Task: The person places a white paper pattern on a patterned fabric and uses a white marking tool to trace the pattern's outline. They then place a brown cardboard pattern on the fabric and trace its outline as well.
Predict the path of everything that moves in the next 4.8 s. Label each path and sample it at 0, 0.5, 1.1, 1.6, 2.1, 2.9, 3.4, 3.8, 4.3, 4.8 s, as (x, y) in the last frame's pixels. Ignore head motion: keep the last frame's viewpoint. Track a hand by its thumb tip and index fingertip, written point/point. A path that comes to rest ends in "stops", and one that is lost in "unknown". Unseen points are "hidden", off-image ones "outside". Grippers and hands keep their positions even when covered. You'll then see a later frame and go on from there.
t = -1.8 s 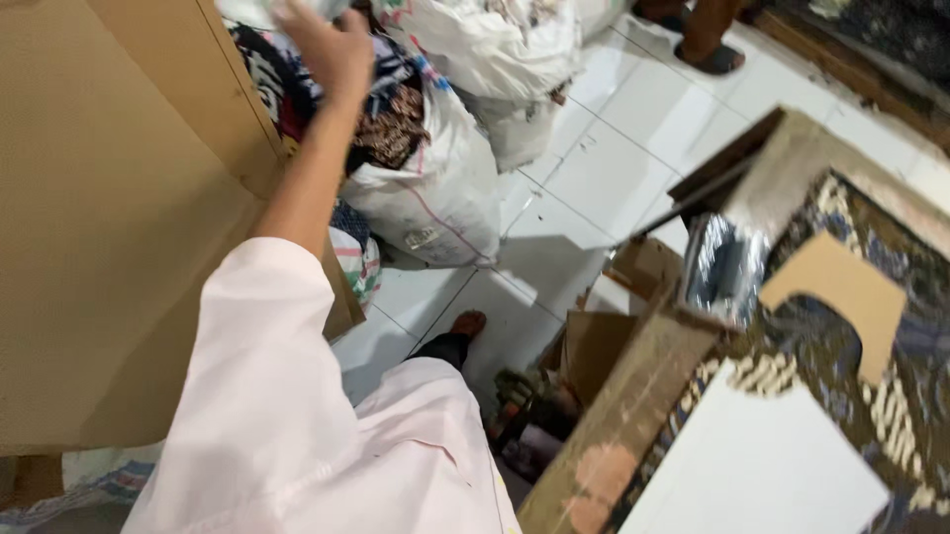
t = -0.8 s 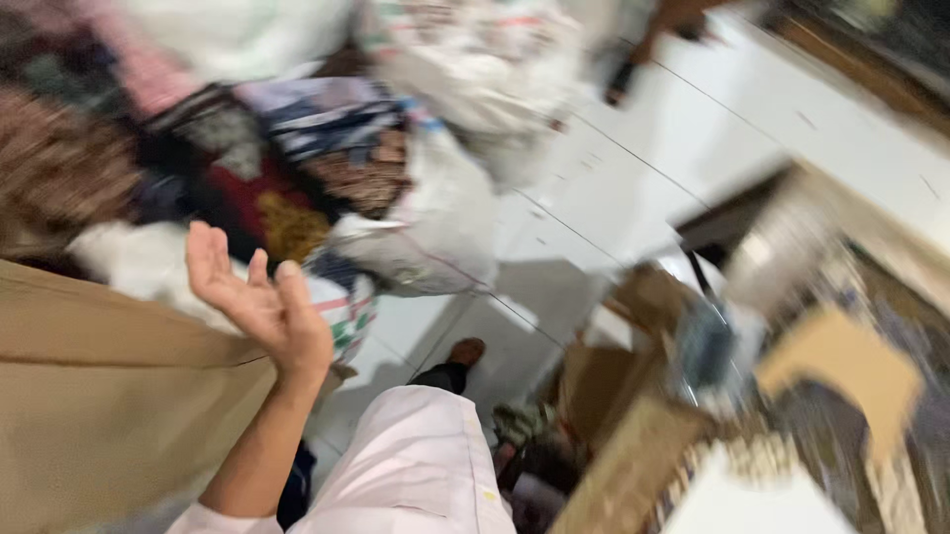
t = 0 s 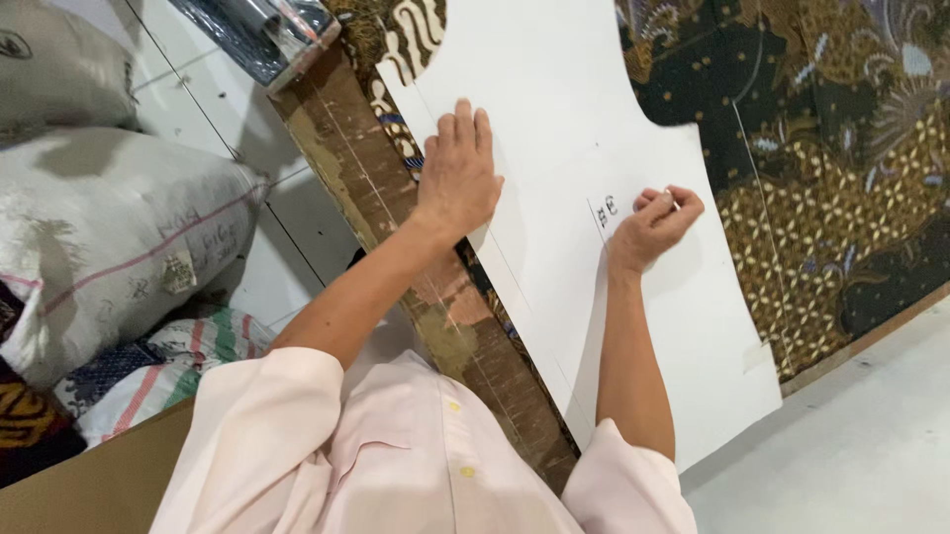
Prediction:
small white marking chalk: (671, 202) outside outside outside outside (435, 21) (410, 55) (435, 50) (477, 45) (392, 54)
left hand: (495, 178)/(474, 111) (476, 138)/(468, 105) (466, 130)/(466, 96) (465, 150)/(470, 103) (472, 154)/(479, 107) (477, 198)/(491, 159) (485, 195)/(500, 165) (476, 173)/(481, 123) (423, 150)/(409, 92) (397, 136)/(392, 101)
right hand: (672, 190)/(670, 186) outside outside outside outside (437, 22)/(442, 30) (413, 56)/(418, 63) (452, 53)/(454, 43) (480, 50)/(477, 38) (400, 62)/(395, 49)

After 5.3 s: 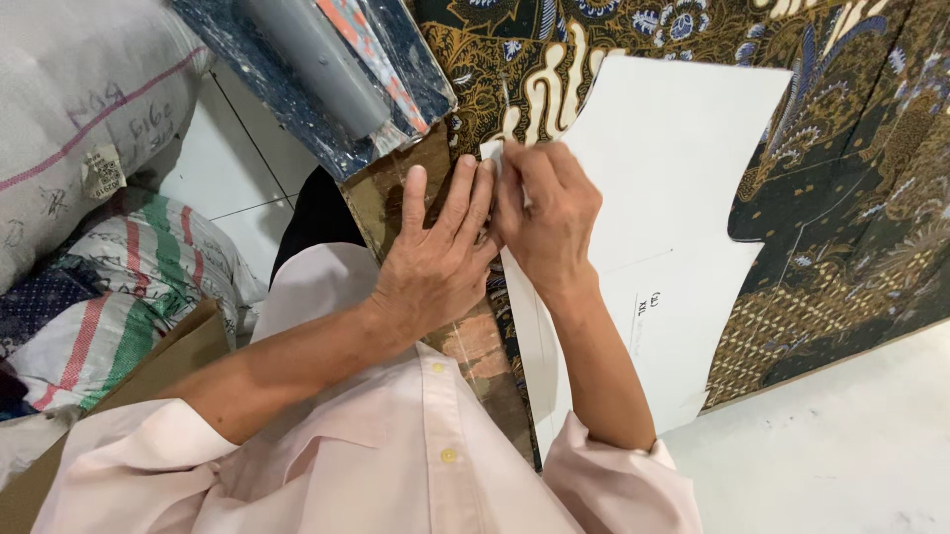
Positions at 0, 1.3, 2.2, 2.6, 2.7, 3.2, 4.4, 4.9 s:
small white marking chalk: (499, 145) (611, 65) (820, 248) (783, 248) (788, 247) (771, 254) (717, 375) (716, 394)
left hand: (483, 252)/(490, 203) (568, 184)/(583, 132) (699, 204)/(717, 189) (694, 248)/(730, 219) (696, 251)/(714, 231) (676, 290)/(749, 255) (661, 297)/(722, 262) (646, 278)/(713, 246)
right hand: (507, 159)/(508, 148) (620, 72)/(627, 50) (823, 251)/(828, 246) (784, 255)/(793, 249) (789, 253)/(795, 247) (769, 263)/(777, 260) (716, 380)/(718, 378) (713, 401)/(715, 400)

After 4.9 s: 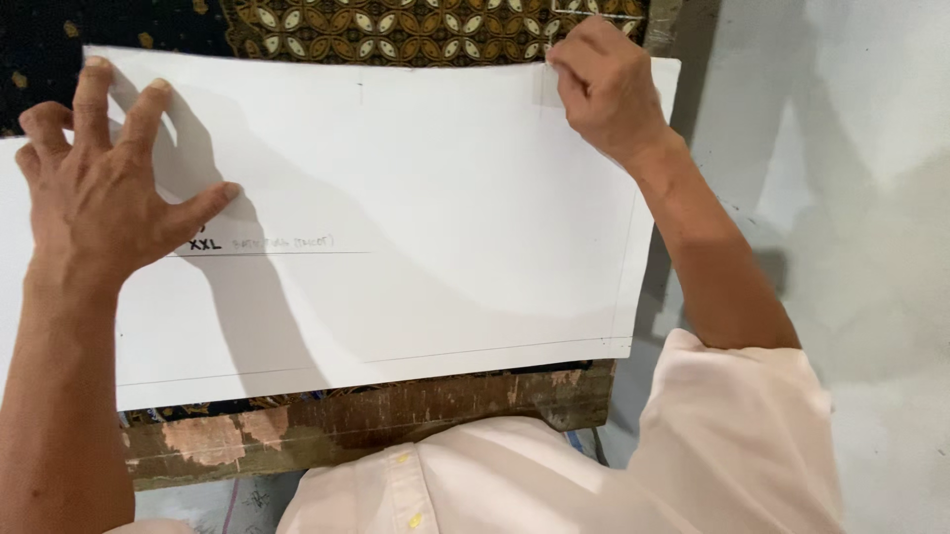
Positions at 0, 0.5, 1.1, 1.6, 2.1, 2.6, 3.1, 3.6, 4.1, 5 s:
small white marking chalk: (549, 53) (552, 51) (548, 52) (555, 49) (672, 57) (584, 242) (575, 248) (568, 267) outside outside
left hand: (219, 201)/(155, 101) (539, 185)/(538, 114) (547, 186)/(545, 111) (550, 186)/(563, 91) (552, 187)/(560, 97) (550, 187)/(554, 108) (292, 367)/(273, 343) (210, 401)/(179, 386) outside outside
right hand: (570, 60)/(560, 61) (559, 48)/(559, 45) (560, 38)/(556, 41) (569, 44)/(562, 41) (691, 63)/(680, 60) (584, 253)/(583, 252) (580, 248)/(577, 243) (552, 252)/(547, 248) outside outside

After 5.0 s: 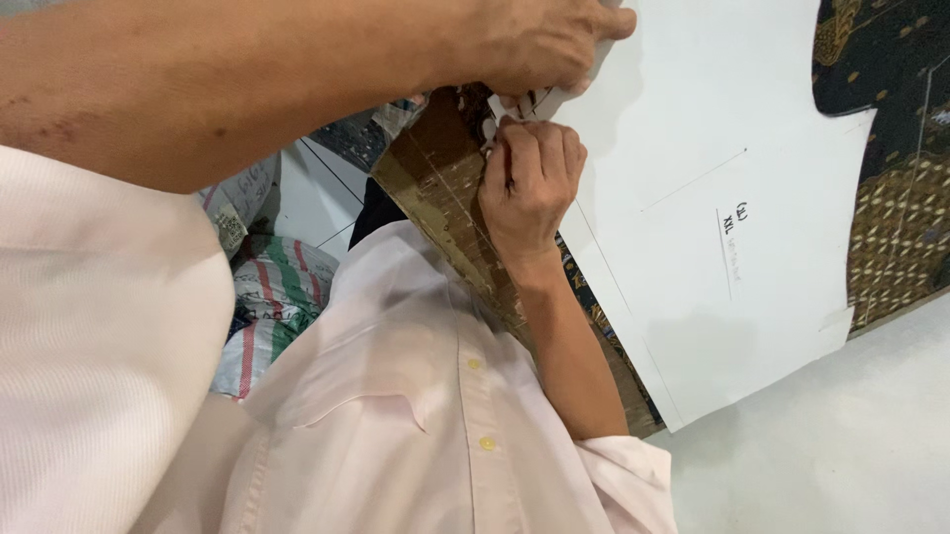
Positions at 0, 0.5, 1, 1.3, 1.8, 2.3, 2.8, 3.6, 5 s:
small white marking chalk: (499, 131) (509, 137) (545, 203) (548, 206) (577, 281) (596, 299) (618, 339) (639, 370) (663, 408)
left hand: (512, 75)/(538, 74) (523, 80)/(543, 73) (528, 137)/(551, 86) (537, 110)/(555, 90) (573, 148)/(595, 109) (583, 246)/(628, 186) (581, 235)/(630, 183) (609, 285)/(643, 254) (654, 380)/(688, 357)
right hand: (501, 135)/(503, 124) (513, 149)/(512, 142) (546, 206)/(550, 201) (553, 215)/(556, 210) (579, 291)/(582, 285) (596, 306)/(602, 301) (618, 343)/(622, 341) (640, 369)/(642, 372) (664, 412)/(667, 414)

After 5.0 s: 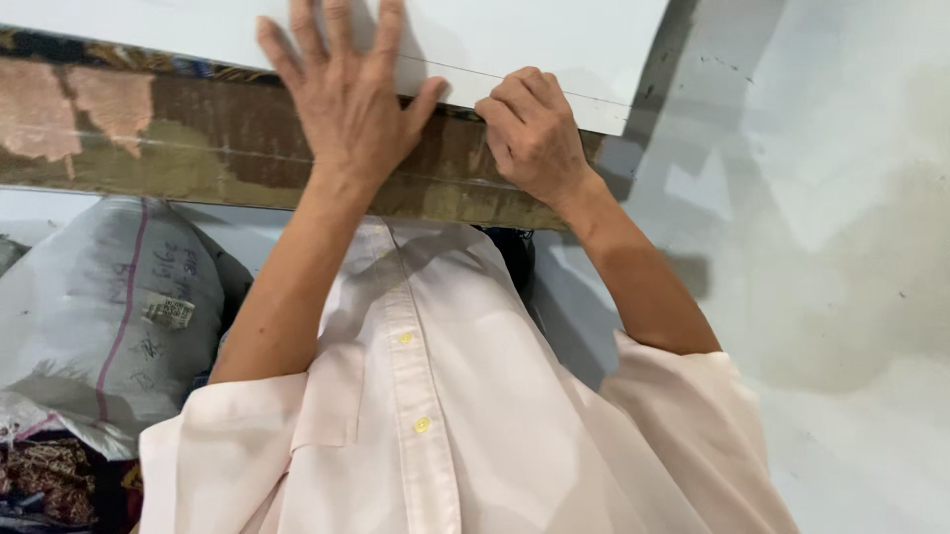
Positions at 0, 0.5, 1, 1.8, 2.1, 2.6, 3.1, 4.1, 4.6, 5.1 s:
white paper pattern: (237, 22) (237, 22) (237, 22) (237, 22) (237, 22) (237, 22) (237, 22) (237, 22) (237, 22) outside
small white marking chalk: (479, 111) (631, 134) (577, 87) outside outside outside hidden hidden hidden hidden
left hand: (433, 87)/outside (436, 91)/(396, 4) (371, 73)/(332, 14) outside outside outside outside outside outside outside
right hand: (495, 116)/(488, 113) (644, 129)/(641, 129) (585, 80)/(585, 70) outside outside outside outside outside outside outside

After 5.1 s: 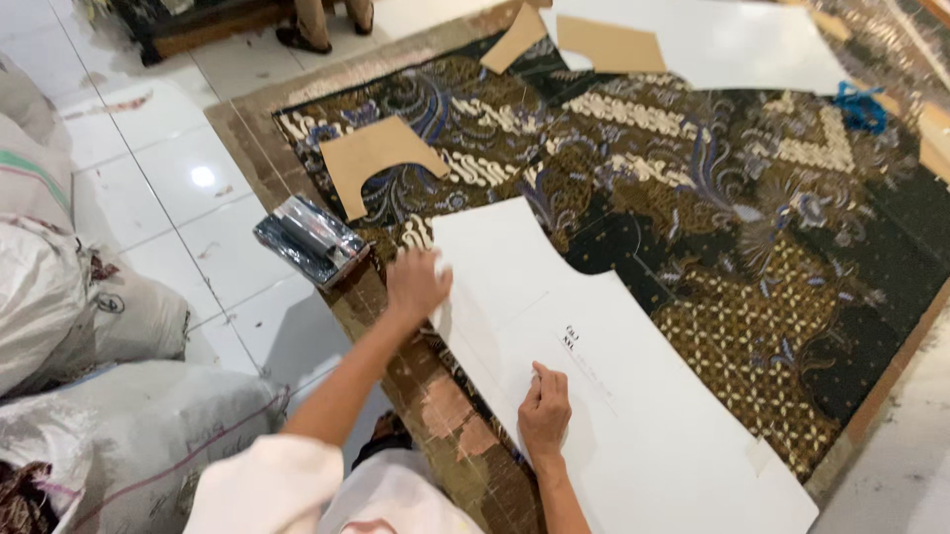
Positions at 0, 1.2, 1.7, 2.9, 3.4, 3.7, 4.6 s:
small white marking chalk: hidden hidden hidden (563, 379) (505, 325) (500, 321) (505, 316)
left hand: (446, 275)/(435, 260) (443, 192)/(477, 238) (470, 343)/(486, 319) (467, 333)/(439, 297) stops
right hand: (537, 381)/(535, 369) (557, 381)/(552, 377) (563, 382)/(560, 377) (565, 378)/(560, 370) (511, 327)/(511, 320) (506, 321)/(505, 319) (507, 320)/(506, 323)

